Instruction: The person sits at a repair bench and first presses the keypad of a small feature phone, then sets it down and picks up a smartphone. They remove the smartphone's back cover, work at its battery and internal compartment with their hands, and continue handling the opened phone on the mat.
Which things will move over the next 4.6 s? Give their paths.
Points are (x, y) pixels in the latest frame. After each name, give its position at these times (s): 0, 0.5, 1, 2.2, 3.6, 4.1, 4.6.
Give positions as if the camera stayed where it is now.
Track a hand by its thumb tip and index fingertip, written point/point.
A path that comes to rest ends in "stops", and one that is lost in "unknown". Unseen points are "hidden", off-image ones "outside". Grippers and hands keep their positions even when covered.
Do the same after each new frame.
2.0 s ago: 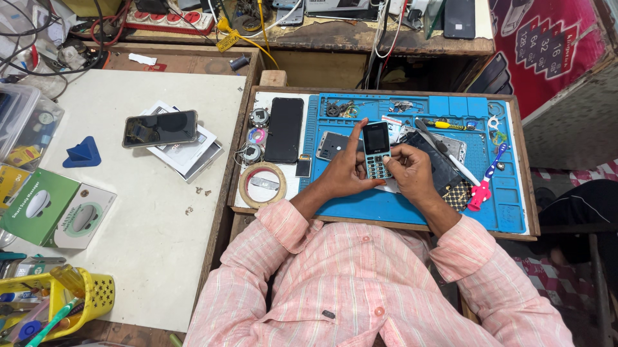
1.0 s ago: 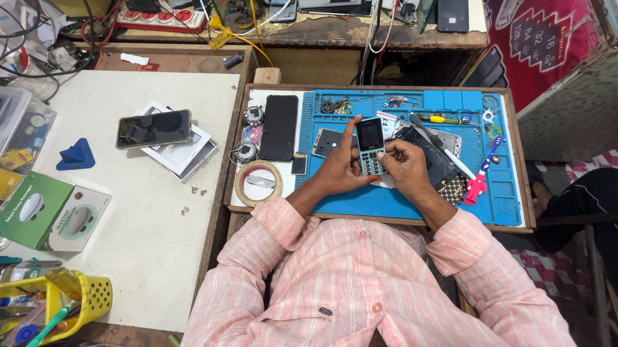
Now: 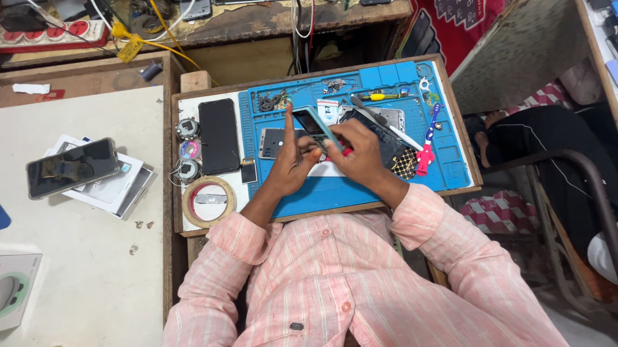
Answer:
light blue feature phone: (317, 131) (303, 135) (305, 134) (309, 135) (270, 119) (268, 108) (285, 109)
left hand: (322, 151)/(284, 106) (313, 145)/(285, 106) (318, 143)/(285, 107) (324, 149)/(284, 110) (249, 111)/(283, 115) (248, 107)/(281, 99) (275, 102)/(290, 94)
right hand: (325, 143)/(328, 127) (328, 159)/(316, 135) (329, 157)/(314, 133) (330, 159)/(318, 134) (314, 200)/(316, 190) (309, 183)/(309, 173) (369, 181)/(375, 158)

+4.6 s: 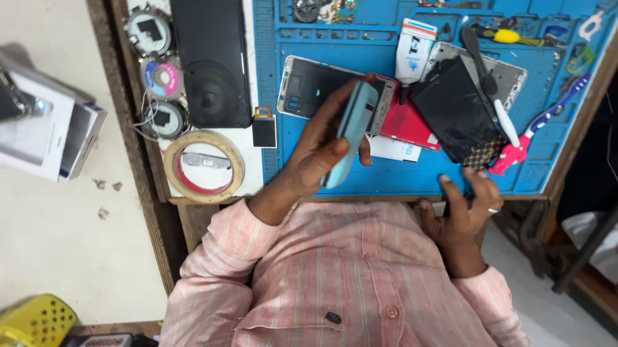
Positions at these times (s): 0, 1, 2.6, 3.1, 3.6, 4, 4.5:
light blue feature phone: (351, 133) (375, 178) (357, 160) (367, 142) (377, 128) (371, 143) (372, 145)
left hand: (342, 143)/(357, 75) (378, 195)/(392, 136) (364, 182)/(351, 106) (376, 156)/(367, 87) (385, 144)/(375, 76) (379, 157)/(366, 88) (378, 161)/(360, 93)
right hand: (417, 197)/(438, 178) (413, 215)/(435, 190) unknown

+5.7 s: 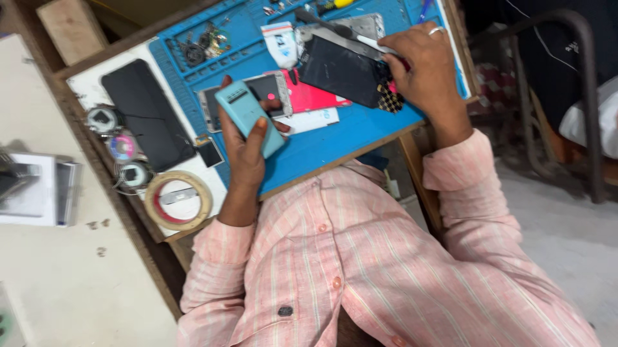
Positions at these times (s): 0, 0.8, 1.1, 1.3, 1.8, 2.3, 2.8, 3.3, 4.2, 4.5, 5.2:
light blue feature phone: (249, 120) (258, 114) (242, 120) (235, 121) (201, 128) (220, 116) (214, 128) (206, 143) stops
silver smartphone body with black inner panel: (253, 96) (253, 96) (253, 96) (253, 96) (253, 96) (253, 96) (258, 97) (196, 69) (256, 115) (255, 126) (273, 115)
silver smartphone back cover: (355, 31) (349, 34) (342, 65) (340, 68) (350, 62) (361, 54) (350, 43) (347, 42) hidden hidden hidden
metal pliers with white handle: (348, 34) (333, 25) (333, 25) (333, 25) (333, 25) (333, 25) (333, 25) (333, 25) (333, 25) (333, 25) outside
left hand: (263, 118)/(227, 79) (269, 111)/(235, 73) (253, 115)/(213, 81) (256, 119)/(205, 85) (221, 125)/(172, 97) (236, 120)/(199, 87) (269, 127)/(249, 72) (188, 88)/(162, 38) (248, 119)/(227, 99) (244, 124)/(241, 101) (215, 106)/(234, 64)
right hand: (390, 58)/(387, 48) (362, 41)/(366, 22) (347, 98)/(348, 46) (343, 92)/(345, 49) unknown

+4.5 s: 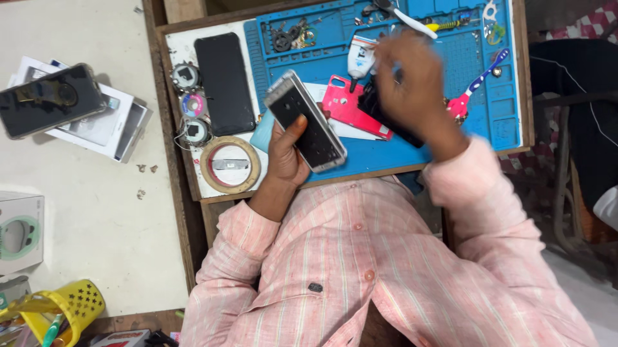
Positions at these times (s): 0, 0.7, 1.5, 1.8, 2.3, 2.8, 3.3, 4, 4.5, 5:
silver smartphone body with black inner panel: (306, 122) (307, 135) (321, 126) (321, 121) (340, 111) (342, 112) (339, 114) (339, 118) (333, 116) (331, 120)
metal pliers with white handle: (401, 15) outside outside outside outside stops
left hand: (304, 116)/(305, 96) (286, 93)/(311, 63) (296, 79)/(323, 52) (302, 76)/(327, 53) (314, 73)/(348, 59) (316, 70)/(353, 64) (311, 86)/(343, 83) (314, 84)/(345, 83) (318, 79)/(349, 80) (322, 71)/(357, 75)
right hand: (378, 68)/(370, 60) (372, 2)/outside outside outside (371, 69)/(374, 64) (374, 60)/(372, 53) (347, 59)/(347, 51) (332, 74)/(335, 68) (337, 59)/(342, 52) (338, 60)/(342, 51)

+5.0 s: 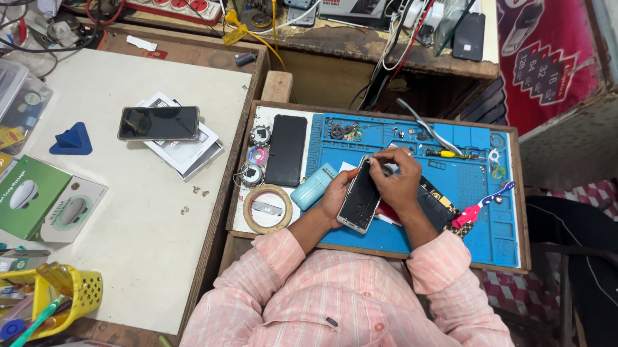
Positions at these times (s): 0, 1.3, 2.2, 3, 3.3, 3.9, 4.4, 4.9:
silver smartphone body with black inner panel: (362, 196) (356, 196) (351, 187) (336, 169) (359, 175) (380, 197) (373, 197) (373, 199)
left hand: (356, 166)/(383, 176) (324, 166)/(363, 161) (325, 167)/(364, 161) (293, 165)/(311, 137) (323, 169)/(339, 151) (353, 166)/(389, 177) (365, 179)/(392, 190) (366, 181)/(390, 191)
right hand: (372, 161)/(376, 156) (364, 165)/(370, 165) (345, 180)/(350, 179) (385, 162)/(385, 160) (396, 159)/(400, 156) (413, 164)/(419, 162) (410, 165)/(415, 162) (402, 167)/(407, 165)

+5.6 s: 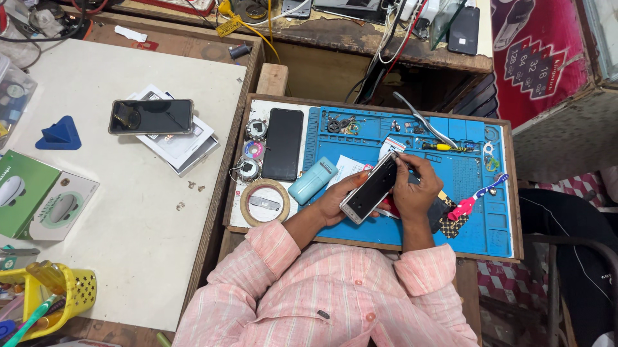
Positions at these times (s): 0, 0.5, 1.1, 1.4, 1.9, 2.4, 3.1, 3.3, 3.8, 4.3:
silver smartphone body with black inner panel: (372, 188) (369, 184) (368, 194) (368, 195) (367, 193) (371, 192) (374, 193) (371, 192) (364, 173) (356, 165)
left hand: (363, 172)/(384, 177) (358, 168)/(383, 174) (356, 176)/(384, 184) (356, 177)/(384, 188) (359, 172)/(383, 184) (365, 170)/(390, 184) (368, 175)/(388, 188) (365, 172)/(385, 184) (351, 158)/(372, 167) (339, 154)/(372, 160)
right hand: (398, 158)/(403, 156) (401, 161)/(405, 159) (398, 164)/(402, 160) (398, 165)/(401, 162) (397, 162)/(402, 159) (398, 160)/(403, 159) (399, 160)/(404, 161) (389, 166)/(394, 166) (355, 186)/(359, 186) (340, 199)/(341, 196)

